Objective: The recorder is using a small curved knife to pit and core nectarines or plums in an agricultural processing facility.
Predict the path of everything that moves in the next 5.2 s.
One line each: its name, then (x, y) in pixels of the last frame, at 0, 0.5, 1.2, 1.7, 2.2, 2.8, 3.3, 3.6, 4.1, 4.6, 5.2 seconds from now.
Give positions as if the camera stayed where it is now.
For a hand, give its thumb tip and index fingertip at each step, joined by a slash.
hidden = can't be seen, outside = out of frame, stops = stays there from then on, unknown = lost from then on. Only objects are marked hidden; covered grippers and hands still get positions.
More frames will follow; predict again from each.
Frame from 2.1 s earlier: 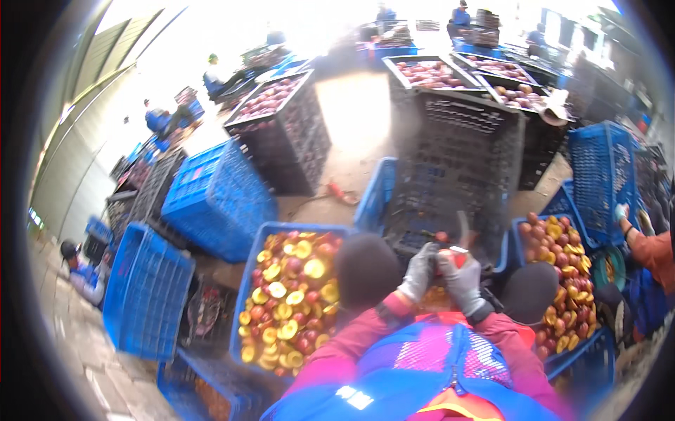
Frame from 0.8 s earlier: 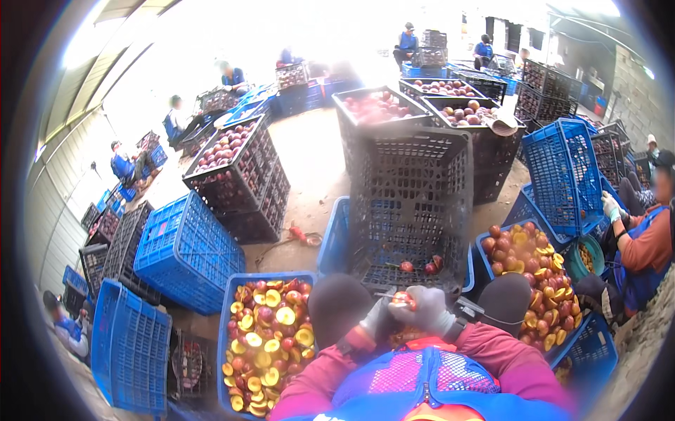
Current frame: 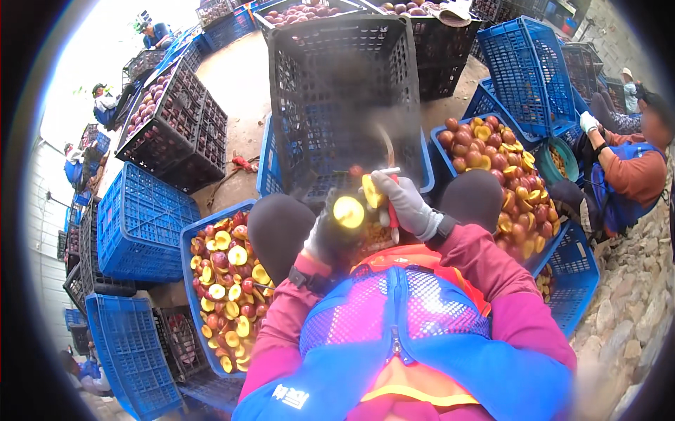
curved knife with red handle: (391, 181) (381, 195) (389, 186) (374, 237) hidden hidden hidden hidden hidden hidden hidden
small metal pitting tool: hidden hidden hidden hidden hidden hidden (379, 205) (357, 213) (315, 229) (342, 222) (346, 213)
plum half with pit: (348, 212) (336, 202) (310, 199) (298, 199) (310, 194) (316, 191) (300, 205) (197, 255) (261, 227) (325, 214) (332, 218)
yellow-fleshed plum half: (371, 191) (360, 208) (330, 215) (319, 213) (327, 209) (332, 208) (324, 217) (221, 250) hidden hidden hidden
left hand: (352, 207)/(366, 208) (337, 202)/(347, 195) (329, 204)/(322, 193) (305, 206)/(302, 200) (321, 205)/(309, 189) (308, 191)/(324, 186) (301, 214)/(297, 199) (188, 259)/(202, 241) (268, 234)/(261, 211) (341, 224)/(323, 201) (353, 222)/(325, 198)
right hand: (376, 176)/(369, 193) (374, 206)/(360, 199) (382, 193)/(378, 196) (378, 245)/(383, 241) (374, 245)/(378, 241) (360, 244)/(362, 240) (373, 219)/(372, 218) (355, 227)/(354, 227) (323, 246)/(320, 232) (346, 237)/(359, 227) (358, 224)/(361, 209)

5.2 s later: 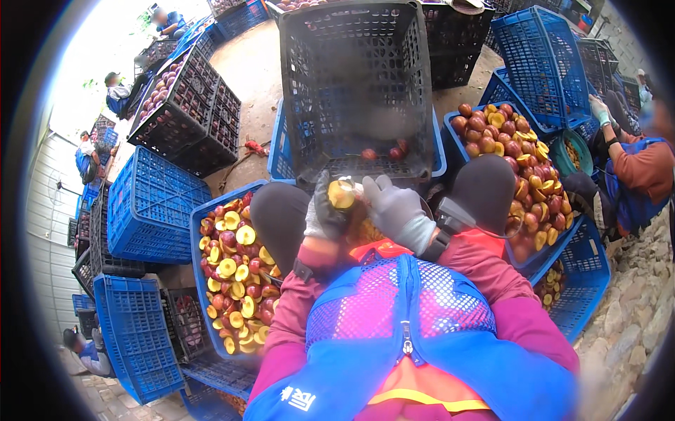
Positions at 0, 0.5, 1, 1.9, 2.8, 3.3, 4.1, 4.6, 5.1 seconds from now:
small metal pitting tool: (355, 189) (352, 201) (353, 216) (393, 198) (408, 138) (397, 165) (393, 205) (425, 175) (439, 150)
red plum half: (368, 155) (368, 155) (368, 155) (368, 155) (393, 122) (385, 151) (245, 177) hidden hidden
red plum half: (395, 153) (395, 153) (395, 153) (395, 153) (395, 153) (395, 153) (395, 153) (395, 153) (403, 126)
left hand: (362, 198)/(335, 174) (351, 191)/(344, 180) (343, 185)/(343, 184) (352, 119)/(339, 110) (398, 127)/(401, 121) (376, 132)/(393, 138) (226, 160)/(238, 164) (397, 132)/(388, 126) (411, 122)/(409, 124)
right hand: (368, 201)/(370, 186) (361, 212)/(358, 198) (361, 229)/(363, 219) (395, 205)/(402, 204) (406, 148)/(415, 144) (394, 174)/(408, 172) (393, 213)/(402, 208) (426, 182)/(428, 176) (435, 156)/(437, 153)

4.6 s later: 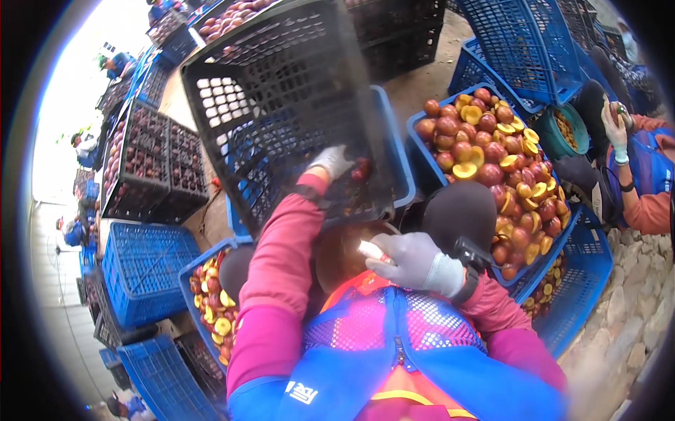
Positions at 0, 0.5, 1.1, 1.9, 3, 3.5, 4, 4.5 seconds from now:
small metal pitting tool: (372, 250) (387, 212) (349, 229) (346, 281) (378, 230) (345, 231) (330, 266) (348, 277)
red plum half: (358, 175) (355, 151) (341, 209) (233, 245) hidden hidden hidden hidden
red plum half: (364, 165) (364, 165) (364, 165) (364, 165) (345, 195) (329, 221) (321, 255) (238, 269)
left hand: (348, 164)/(338, 156) (361, 149)/(361, 149) (343, 217)/(343, 197) (207, 243)/(227, 237) (366, 168)/(361, 160) (315, 208)/(340, 205) (310, 225)/(333, 232) (228, 259)/(233, 242)
right hand: (374, 263)/(378, 249) (382, 225)/(387, 214) (344, 241)/(364, 235) (341, 291)/(352, 281) (375, 242)/(387, 235) (343, 241)/(357, 235) (331, 272)/(343, 281) (344, 290)/(360, 280)

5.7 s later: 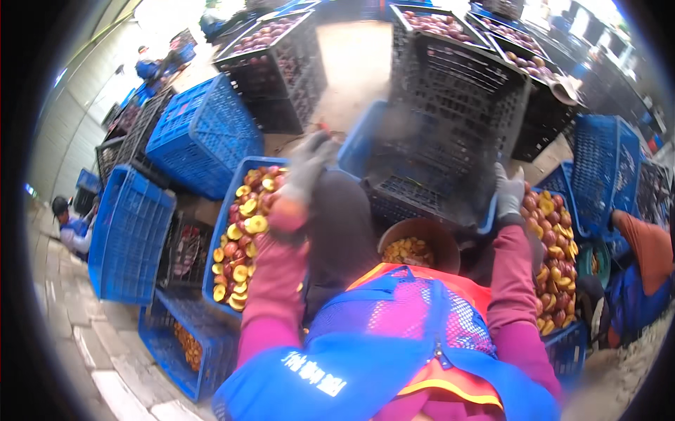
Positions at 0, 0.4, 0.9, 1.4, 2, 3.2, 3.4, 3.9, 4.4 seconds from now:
black plastic crate: (451, 132) (447, 129) (466, 49) outside (131, 59) (155, 94) stops
blue plastic crate with fruit scraps: (417, 174) (417, 174) (417, 174) (417, 174) (417, 174) (417, 174) (417, 174) (419, 179) (408, 198)
left hand: (329, 151)/(325, 142) (392, 127)/(380, 124) (356, 29)/(331, 23) (275, 125)/(258, 101) (120, 124)/(124, 113) (252, 121)/(245, 113) (305, 151)/(302, 144) (357, 136)/(352, 134) (358, 140)/(356, 142)
right hand: (505, 166)/(519, 166) (488, 171)/(488, 165) (519, 129)/(520, 115) (405, 49)/(397, 24) (258, 45)/(250, 44) (472, 172)/(459, 178) (491, 172)/(478, 177) (493, 159)/(501, 159) (497, 160)/(502, 156)

